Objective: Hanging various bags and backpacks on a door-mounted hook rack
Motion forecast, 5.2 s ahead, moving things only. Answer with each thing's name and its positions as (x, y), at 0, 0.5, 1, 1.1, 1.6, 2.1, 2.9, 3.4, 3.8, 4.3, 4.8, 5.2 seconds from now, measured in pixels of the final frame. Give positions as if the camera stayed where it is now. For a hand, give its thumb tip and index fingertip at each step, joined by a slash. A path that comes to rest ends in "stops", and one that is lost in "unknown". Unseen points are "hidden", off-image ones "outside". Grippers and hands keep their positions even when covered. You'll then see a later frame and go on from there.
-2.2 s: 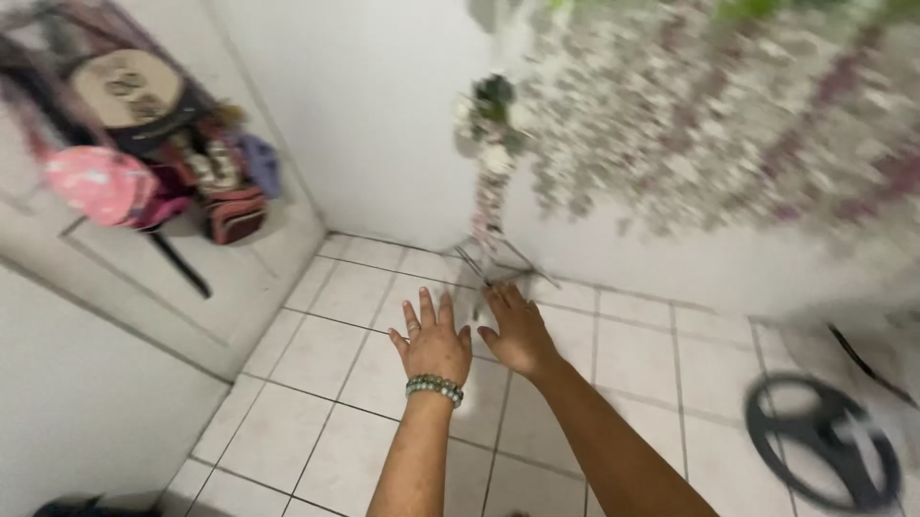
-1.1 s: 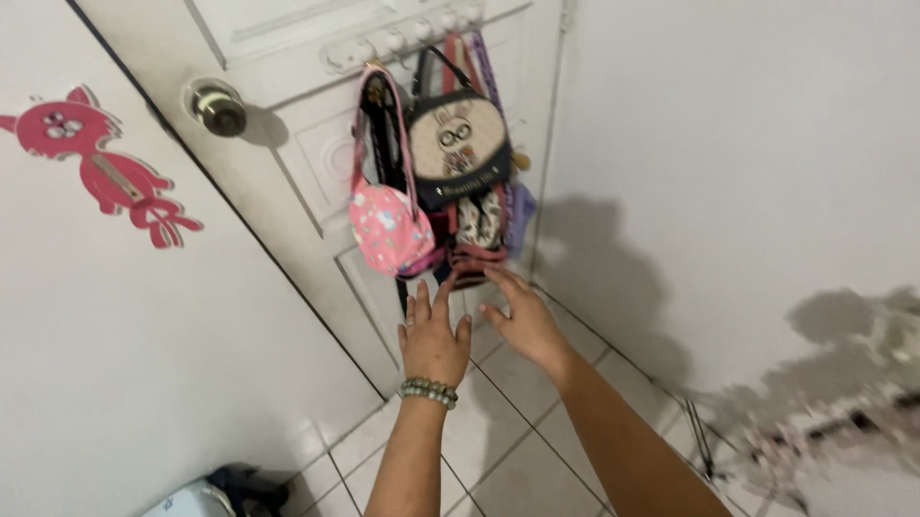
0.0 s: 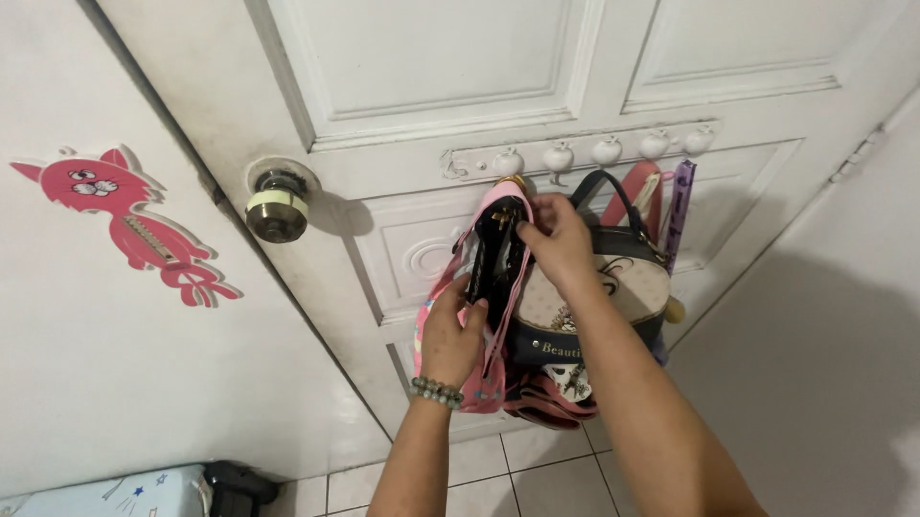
pink patterned bag: (463, 366) (485, 379) (474, 410) (468, 400) (445, 398) (463, 406) (422, 426) (417, 432) (426, 413) (430, 410) (443, 411) (438, 442)
magenta bag with black lettered strap: (500, 364) (500, 364) (500, 364) (500, 364) (487, 375) (506, 379) (469, 401) (467, 412) (468, 393) (473, 392) (491, 394) (488, 429)
black belt with gold buckle: (496, 266) (496, 266) (496, 266) (496, 266) (496, 266) (496, 266) (480, 279) (483, 285) (480, 269) (477, 254) (477, 290) (476, 323)
left hand: (483, 303)/(467, 275) (501, 221)/(503, 217) (463, 219)/(493, 218) (463, 227)/(484, 224) (451, 237)/(477, 239) (468, 232)/(469, 246) (444, 282)/(443, 272) (439, 282)/(440, 272) (444, 274)/(446, 265) (451, 266)/(454, 257) (477, 289)/(457, 284) (479, 308)/(467, 308)
right hand: (518, 228)/(530, 204) (519, 209)/(537, 193) (518, 223)/(526, 210) (513, 228)/(533, 205) (512, 207)/(518, 197) (473, 256)/(492, 235) (518, 211)/(514, 211) (522, 213)/(516, 212) (519, 213)/(511, 210) (522, 202)/(524, 188) (488, 257)/(491, 242) (532, 261)/(535, 238)

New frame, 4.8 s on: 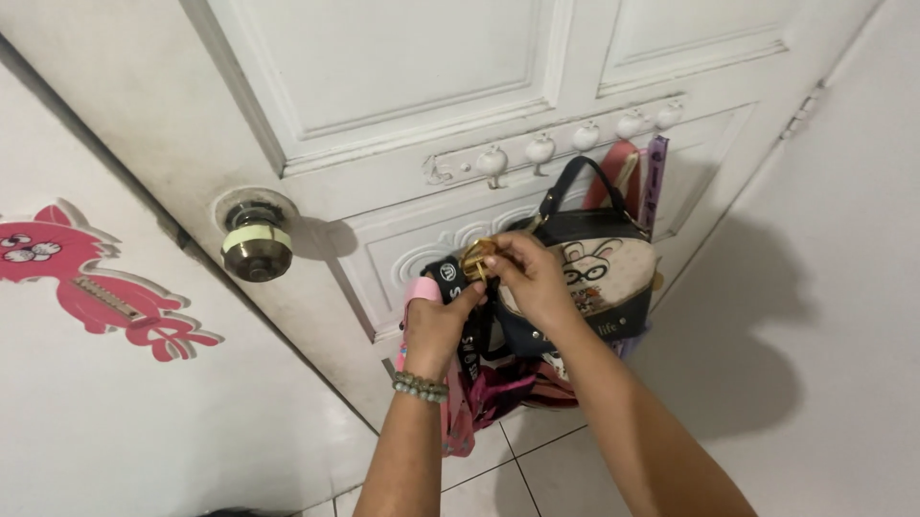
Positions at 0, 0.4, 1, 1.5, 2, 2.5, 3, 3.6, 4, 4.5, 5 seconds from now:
pink patterned bag: (457, 419) (466, 460) (481, 474) (592, 506) (587, 494) (561, 516) outside outside outside (394, 474) outside
magenta bag with black lettered strap: (496, 391) (510, 436) (570, 450) (605, 472) (585, 449) (565, 468) (542, 471) (614, 503) outside outside outside
black belt with gold buckle: (482, 294) (489, 330) (533, 362) (552, 380) (549, 379) (519, 396) (512, 406) (534, 421) (502, 435) (504, 479) (447, 454)
black and cream bunny backpack: (586, 284) (586, 284) (578, 285) (580, 286) (582, 301) (543, 317) (548, 337) (571, 403) (550, 408) (513, 431) (474, 415)
left hand: (484, 294)/(459, 291) (490, 314)/(477, 315) (536, 329)/(511, 333) (549, 360)/(525, 371) (551, 355)/(528, 364) (519, 371)/(498, 382) (516, 385)/(492, 388) (527, 385)/(500, 371) (493, 396)/(473, 377) (436, 420)/(421, 414) (388, 420)/(379, 417)
right hand: (488, 259)/(488, 243) (540, 258)/(539, 234) (600, 186)/(605, 172) (605, 172)/(607, 164) (588, 189)/(588, 184) (535, 208)/(536, 201) (525, 230)/(526, 214) (502, 367)/(497, 341) (540, 312)/(518, 291) (532, 397)/(512, 378) (587, 411)/(551, 376)

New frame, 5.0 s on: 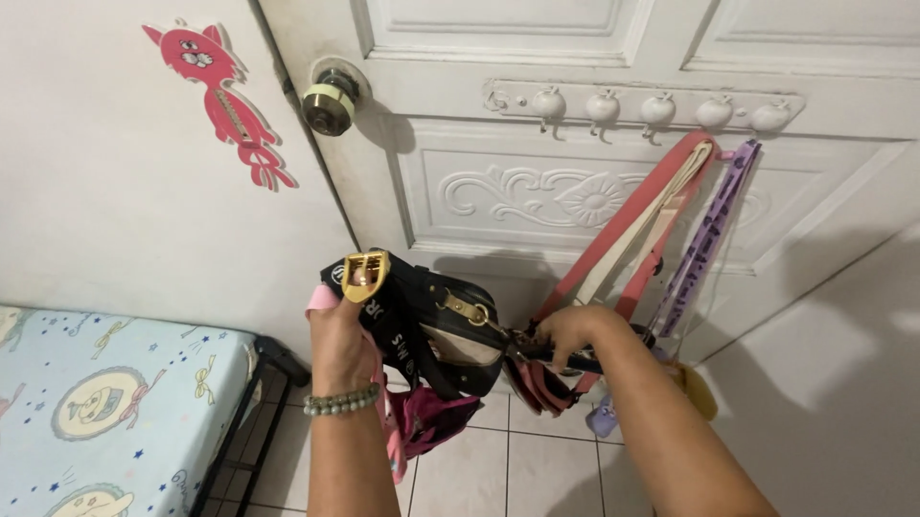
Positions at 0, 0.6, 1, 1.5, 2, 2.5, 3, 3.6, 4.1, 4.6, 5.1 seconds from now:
pink patterned bag: (391, 431) (398, 430) (382, 436) (326, 378) (442, 412) (439, 376) (438, 366) (431, 384) (389, 363) (507, 442) (529, 366)
magenta bag with black lettered strap: (436, 416) (441, 406) (417, 410) (420, 435) (476, 388) (468, 348) (466, 336) (459, 354) (474, 406) (547, 419) (614, 402)
black belt with gold buckle: (395, 323) (396, 320) (389, 320) (421, 348) (475, 307) (475, 296) (471, 285) (463, 295) (486, 339) (555, 358) (612, 343)
black and cream bunny backpack: (453, 333) (449, 324) (439, 329) (458, 338) (504, 301) (513, 247) stops
left hand: (362, 275)/(360, 273) (370, 267)/(364, 265) (362, 270)/(356, 269) (414, 271)/(405, 257) (478, 243)/(468, 222) (476, 237)/(472, 211) (471, 228)/(467, 209) (459, 242)/(451, 228) (508, 267)/(488, 264) (573, 289)/(546, 292) (633, 282)/(595, 291)
right hand: (550, 376)/(539, 338) (522, 301)/(502, 290) (511, 316)/(485, 301) (470, 296)/(463, 251) (493, 231)/(483, 204) (556, 125)/(557, 115) (547, 129)/(552, 127) (548, 140)/(549, 133) (618, 219)/(620, 207) (715, 220)/(718, 205) (687, 188)/(698, 179)

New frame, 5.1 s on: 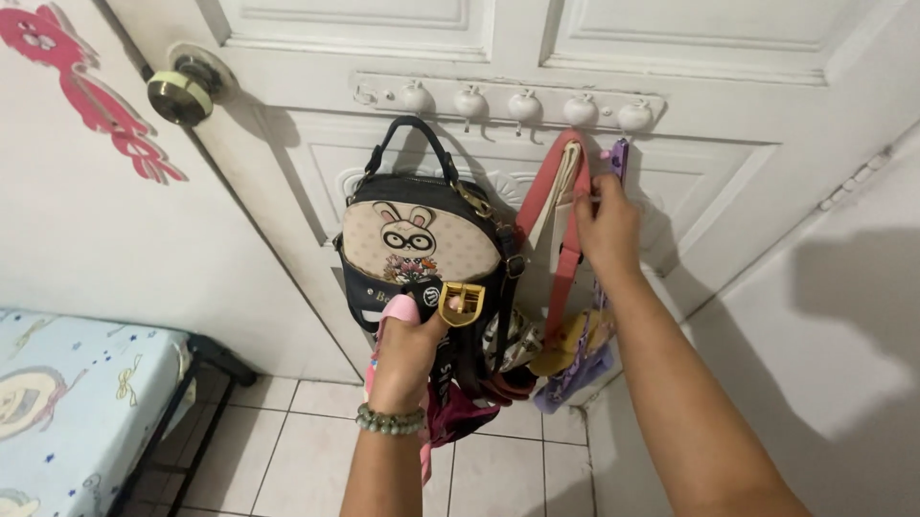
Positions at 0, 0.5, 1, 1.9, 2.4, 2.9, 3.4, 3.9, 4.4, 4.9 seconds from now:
pink patterned bag: (374, 376) (388, 384) (381, 392) (410, 386) (363, 433) (376, 474) (284, 494) (152, 497) (338, 385) (316, 385)
magenta bag with black lettered strap: (460, 414) (476, 427) (469, 411) (493, 408) (445, 454) outside outside outside (358, 447) (413, 389)
black belt with gold buckle: (466, 352) (479, 358) (480, 331) (521, 353) (474, 399) (434, 447) (343, 475) (304, 473) (393, 393) (442, 338)
coral crossbody bag: (509, 382) (511, 384) (513, 385) (523, 391) (509, 392) (506, 409) (473, 444) (414, 452) (478, 423) (478, 397)
left hand: (484, 289)/(458, 297) (492, 290)/(463, 301) (500, 273)/(478, 272) (558, 318)/(530, 315) (493, 351)/(468, 353) (449, 399)/(450, 368) (360, 422)/(362, 388) (336, 396)/(337, 369) (405, 287)/(404, 277) (440, 252)/(436, 254)
right hand: (579, 192)/(590, 183) (582, 165)/(589, 157) (571, 159)/(568, 158) (617, 204)/(614, 197) (537, 225)/(532, 221) (506, 239)/(501, 235) (405, 251)/(401, 256) (435, 239)/(433, 239) (480, 164)/(483, 172) (475, 141)/(478, 146)

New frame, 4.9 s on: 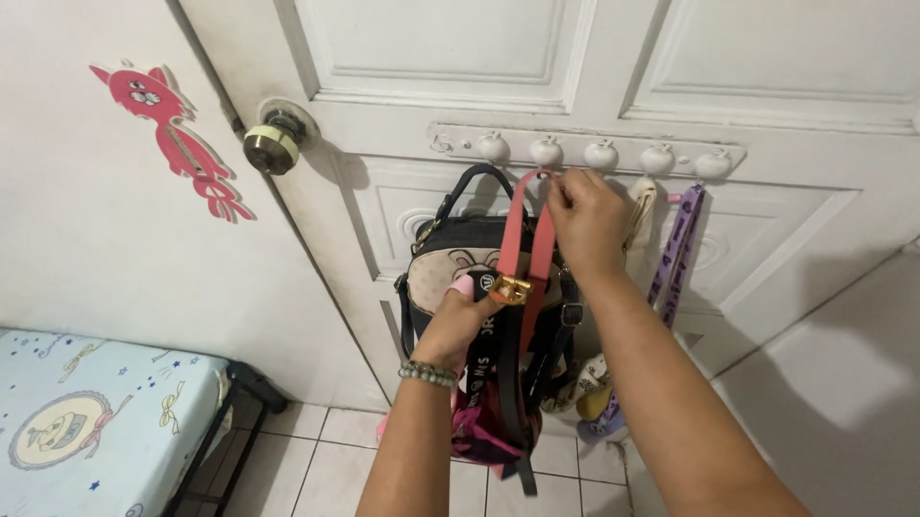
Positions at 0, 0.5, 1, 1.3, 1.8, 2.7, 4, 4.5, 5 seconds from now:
pink patterned bag: (384, 428) (394, 436) (447, 319) (382, 446) (389, 459) (422, 465) (440, 476) (421, 481) (416, 356)
magenta bag with black lettered strap: (482, 434) (487, 436) (481, 442) (473, 449) (482, 461) (509, 483) (529, 496) (505, 486) (465, 478)
black belt with gold buckle: (509, 381) (511, 392) (501, 401) (495, 403) (501, 414) (526, 418) (545, 420) (518, 421) (476, 414)
coral crossbody bag: (523, 434) (530, 436) (530, 442) (520, 445) (529, 445) (558, 459) (574, 463) (522, 452) (522, 452)
left hand: (507, 292)/(501, 293) (509, 310)/(491, 319) (500, 324)/(480, 334) (501, 328)/(484, 330) (518, 333)/(497, 342) (530, 356)/(507, 365) (549, 359)/(524, 370) (518, 356)/(499, 366) (466, 349)/(452, 351)
right hand: (552, 186)/(556, 191) (548, 199)/(556, 198) (533, 202)/(543, 205) (525, 211)/(543, 213) (529, 245)/(540, 219) (576, 270)/(590, 255) (573, 316)/(575, 291) (524, 238)/(533, 207) (502, 202)/(516, 197)

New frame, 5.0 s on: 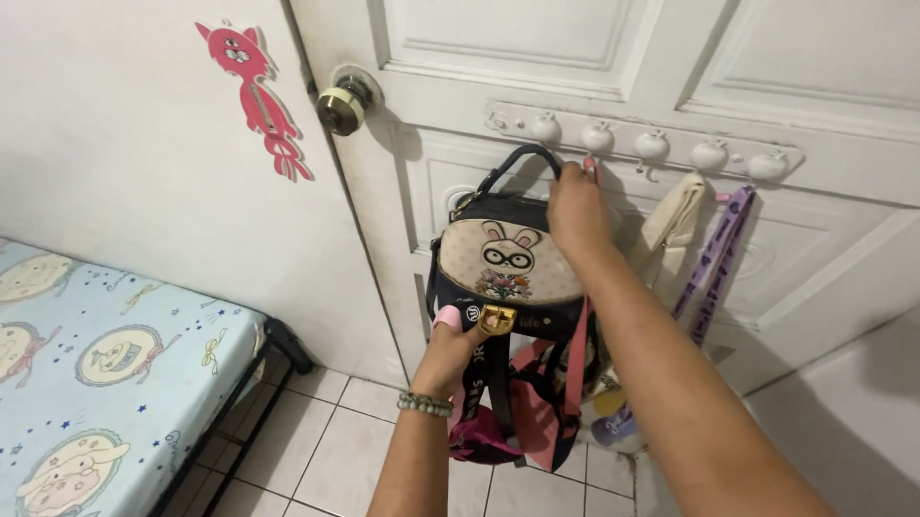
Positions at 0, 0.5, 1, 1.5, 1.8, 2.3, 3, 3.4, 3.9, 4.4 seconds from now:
pink patterned bag: (448, 319) (424, 385) (411, 445) (403, 456) (398, 459) (390, 481) (295, 448) (269, 480) (295, 355) (332, 485)
magenta bag with black lettered strap: (482, 437) (458, 414) (448, 425) (433, 431) (425, 425) (418, 443) (399, 448) (374, 469) (372, 476) (375, 468)
black belt with gold buckle: (499, 381) (476, 361) (460, 360) (455, 372) (444, 364) (432, 378) (409, 378) (383, 392) (374, 412) (367, 405)
black and cream bunny backpack: (506, 264) (481, 270) (484, 325) (450, 320) (441, 325) (445, 335) (412, 350) (409, 374) (421, 387) (425, 379)
left hand: (497, 318)/(483, 319) (468, 278)/(458, 258) (423, 272)/(415, 265) (382, 276)/(375, 278) (376, 286)/(368, 289) (380, 290)/(371, 298) (339, 313)/(330, 326) (347, 323)/(333, 332) (369, 327)/(358, 330) (346, 335)/(336, 334)
right hand: (549, 185)/(563, 181) (498, 206)/(504, 193) (447, 278)/(444, 261) (525, 313)/(501, 278) (515, 304)/(498, 286) (470, 269)/(470, 245) (490, 319)/(478, 276) (469, 380)/(453, 334) (487, 376)/(467, 351) (501, 309)/(492, 282)

